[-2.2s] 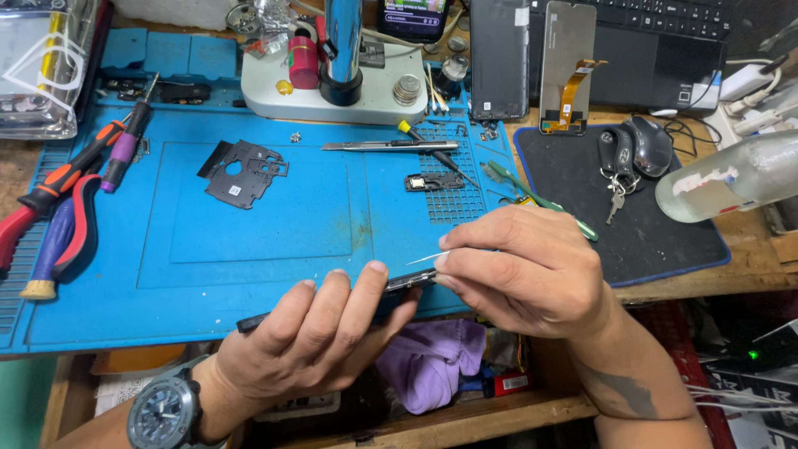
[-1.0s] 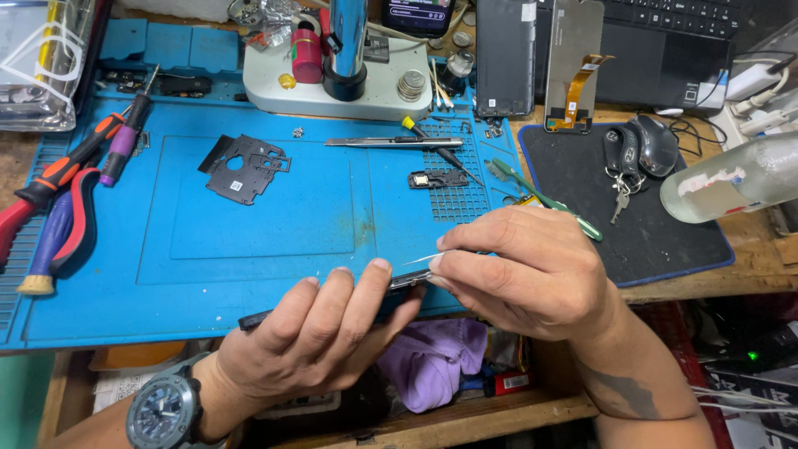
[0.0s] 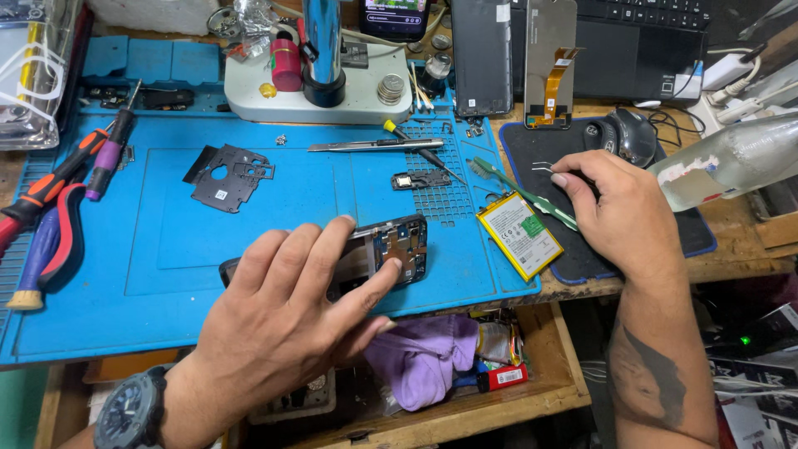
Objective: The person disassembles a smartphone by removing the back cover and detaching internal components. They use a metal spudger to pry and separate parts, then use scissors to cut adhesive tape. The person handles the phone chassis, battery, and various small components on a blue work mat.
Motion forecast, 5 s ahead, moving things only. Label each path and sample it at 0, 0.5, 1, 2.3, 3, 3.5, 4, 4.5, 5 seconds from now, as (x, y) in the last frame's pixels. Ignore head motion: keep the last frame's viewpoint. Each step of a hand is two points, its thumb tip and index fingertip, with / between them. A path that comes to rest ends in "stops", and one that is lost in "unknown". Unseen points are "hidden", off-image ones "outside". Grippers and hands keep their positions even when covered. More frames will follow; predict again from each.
curved metal tweezers: (546, 167) (560, 177) stops
green toothbrush: (530, 196) (530, 196) (530, 196) (501, 160) (545, 176) stops
left hand: (380, 319)/(388, 259) (359, 309)/(387, 250) (359, 306)/(387, 254) (367, 311)/(405, 254) (366, 314)/(398, 253) (357, 300)/(356, 209) (349, 309)/(337, 222) (347, 307)/(334, 226) (348, 307)/(331, 226)
right hand: (560, 178)/(563, 168) (620, 441)/(630, 426) outside (517, 169)/(527, 161) (495, 97)/(505, 95) (481, 107)/(494, 105) (538, 73)/(532, 62) (535, 63)/(539, 63) (507, 65)/(519, 70)

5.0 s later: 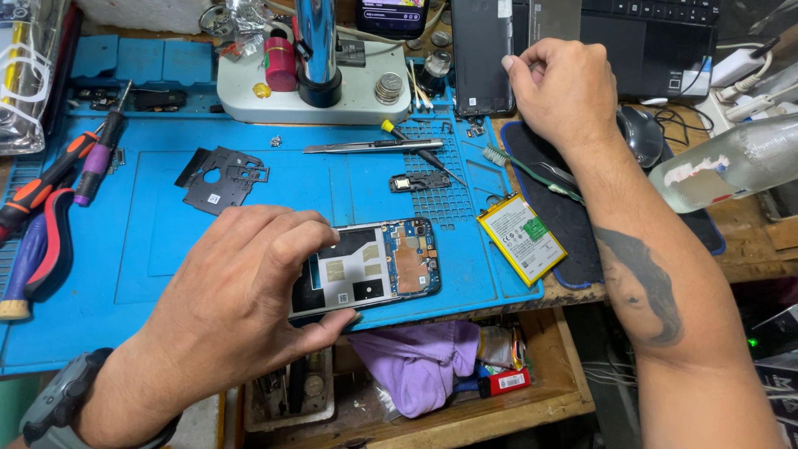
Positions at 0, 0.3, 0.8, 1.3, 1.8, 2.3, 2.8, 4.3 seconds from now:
opened smartphone chassis: (343, 268) (342, 269) (343, 267) (343, 271) (343, 271) (428, 245) hidden (404, 308)
dark phone back cover: (481, 52) (482, 55) (491, 49) (345, 116) (157, 152) (357, 267) (366, 266) (406, 318)
left hand: (346, 313)/(326, 232) (347, 313)/(320, 225) (343, 309)/(318, 221) (336, 334)/(308, 195) (298, 341)/(246, 184) (317, 329)/(324, 257) (339, 323)/(339, 250) (381, 336)/(367, 330)
right hand: (508, 62)/(521, 67) (509, 60)/(522, 68) (523, 54)/(529, 63) (448, 138)/(461, 137) (374, 199)/(378, 177) (456, 273)/(454, 207) (427, 315)/(419, 236) (443, 322)/(442, 300)

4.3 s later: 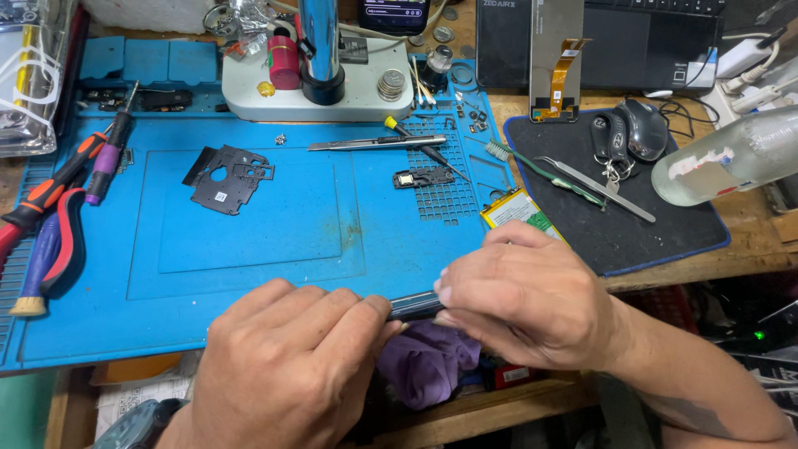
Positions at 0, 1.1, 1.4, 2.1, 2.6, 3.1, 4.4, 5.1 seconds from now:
left hand: (387, 330)/(373, 323) (386, 333)/(367, 332) (386, 332)/(371, 333) (389, 335)/(368, 343) (378, 336)/(365, 344) (371, 341)/(365, 345) (391, 333)/(368, 346) (373, 343)/(366, 348)
right hand: (448, 315)/(446, 294) (456, 314)/(445, 300) (464, 320)/(443, 305) (459, 332)/(433, 312) (450, 334)/(416, 322) (454, 334)/(415, 324) (464, 318)/(454, 305) (464, 335)/(438, 313)

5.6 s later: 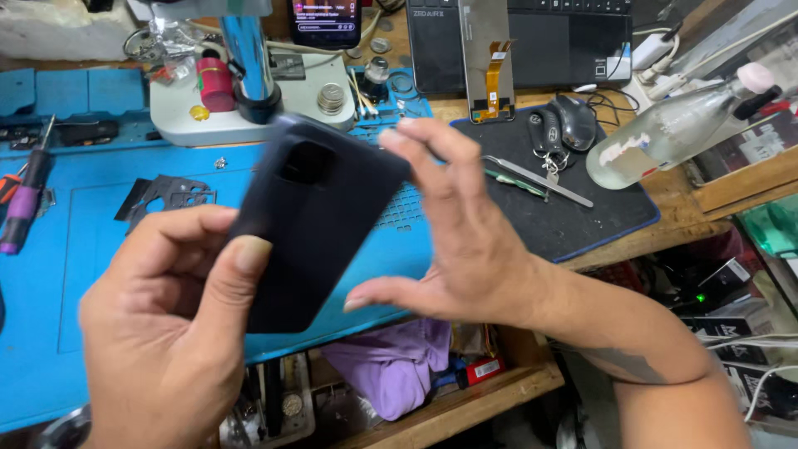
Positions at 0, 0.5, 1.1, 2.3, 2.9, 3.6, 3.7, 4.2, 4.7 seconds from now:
opened smartphone chassis: hidden hidden (292, 241) (285, 243) (288, 249) (237, 228) (236, 227) (229, 211) (244, 244)
dark phone back cover: (312, 224) (261, 221) (299, 224) (298, 228) (316, 213) (431, 183) (438, 190) (468, 209) (456, 216)
left hand: (261, 242)/(246, 217) (243, 252)/(245, 218) (351, 290)/(275, 199) (361, 297)/(290, 190) (359, 293)/(296, 194) (308, 279)/(258, 196) (306, 278)/(259, 196) (213, 239)/(262, 201) (228, 259)/(263, 241)
right hand: (359, 303)/(398, 145) (334, 368)/(316, 188) (375, 329)/(334, 214) (398, 317)/(349, 211) (410, 298)/(364, 202) (525, 159)/(461, 170) (531, 150)/(468, 164) (520, 162)/(491, 170) (480, 186)/(481, 168)

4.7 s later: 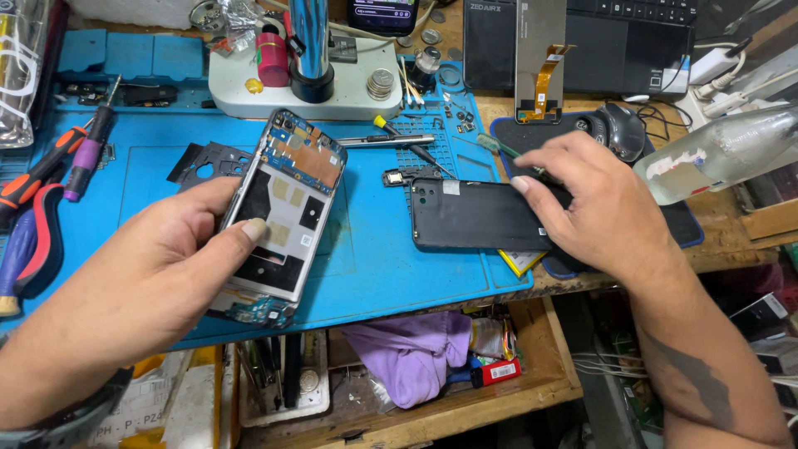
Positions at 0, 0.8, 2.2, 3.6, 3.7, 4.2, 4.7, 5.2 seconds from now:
opened smartphone chassis: (281, 218) (280, 236) (310, 225) (315, 250) (315, 250) (304, 264) stops
dark phone back cover: (489, 216) (477, 216) (490, 154) (491, 144) (492, 143) (490, 144) (502, 149) (502, 149)
left hand: (265, 231)/(298, 217) (250, 230)/(255, 198) (274, 223)/(277, 203) (286, 233)/(281, 226) (302, 243)/(279, 233) (52, 188)/outside (111, 358)/(95, 335) (188, 423)/(159, 407)
right hand: (517, 187)/(521, 169) (467, 179)/(485, 176) (484, 119)/(497, 113) (492, 113)/(499, 108) (493, 112)/(500, 108) (502, 99)/(508, 100) (581, 94)/(576, 84) (537, 306)/(547, 279)

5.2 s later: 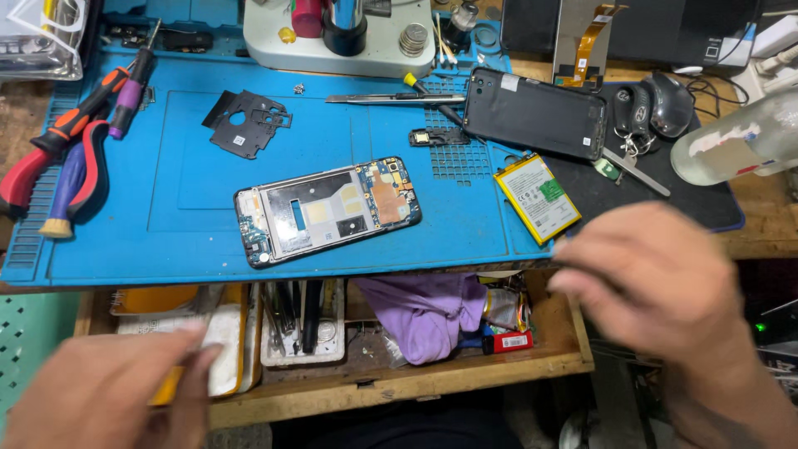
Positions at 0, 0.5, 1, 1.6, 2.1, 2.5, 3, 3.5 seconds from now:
purple cloth: (424, 314) (413, 313) (482, 305) stops
left hand: (213, 355)/(189, 337) (350, 419)/(330, 372) (352, 409)/(336, 371) (361, 417)/(333, 367) (361, 414)/(329, 357) (351, 411)/(322, 360) (341, 411)/(315, 357) (342, 411)/(316, 356)
right hand: (554, 277)/(567, 250) (438, 371)/(429, 322) (552, 293)/(572, 296) (498, 376)/(489, 326) (578, 361)/(585, 312) (797, 290)/outside outside outside

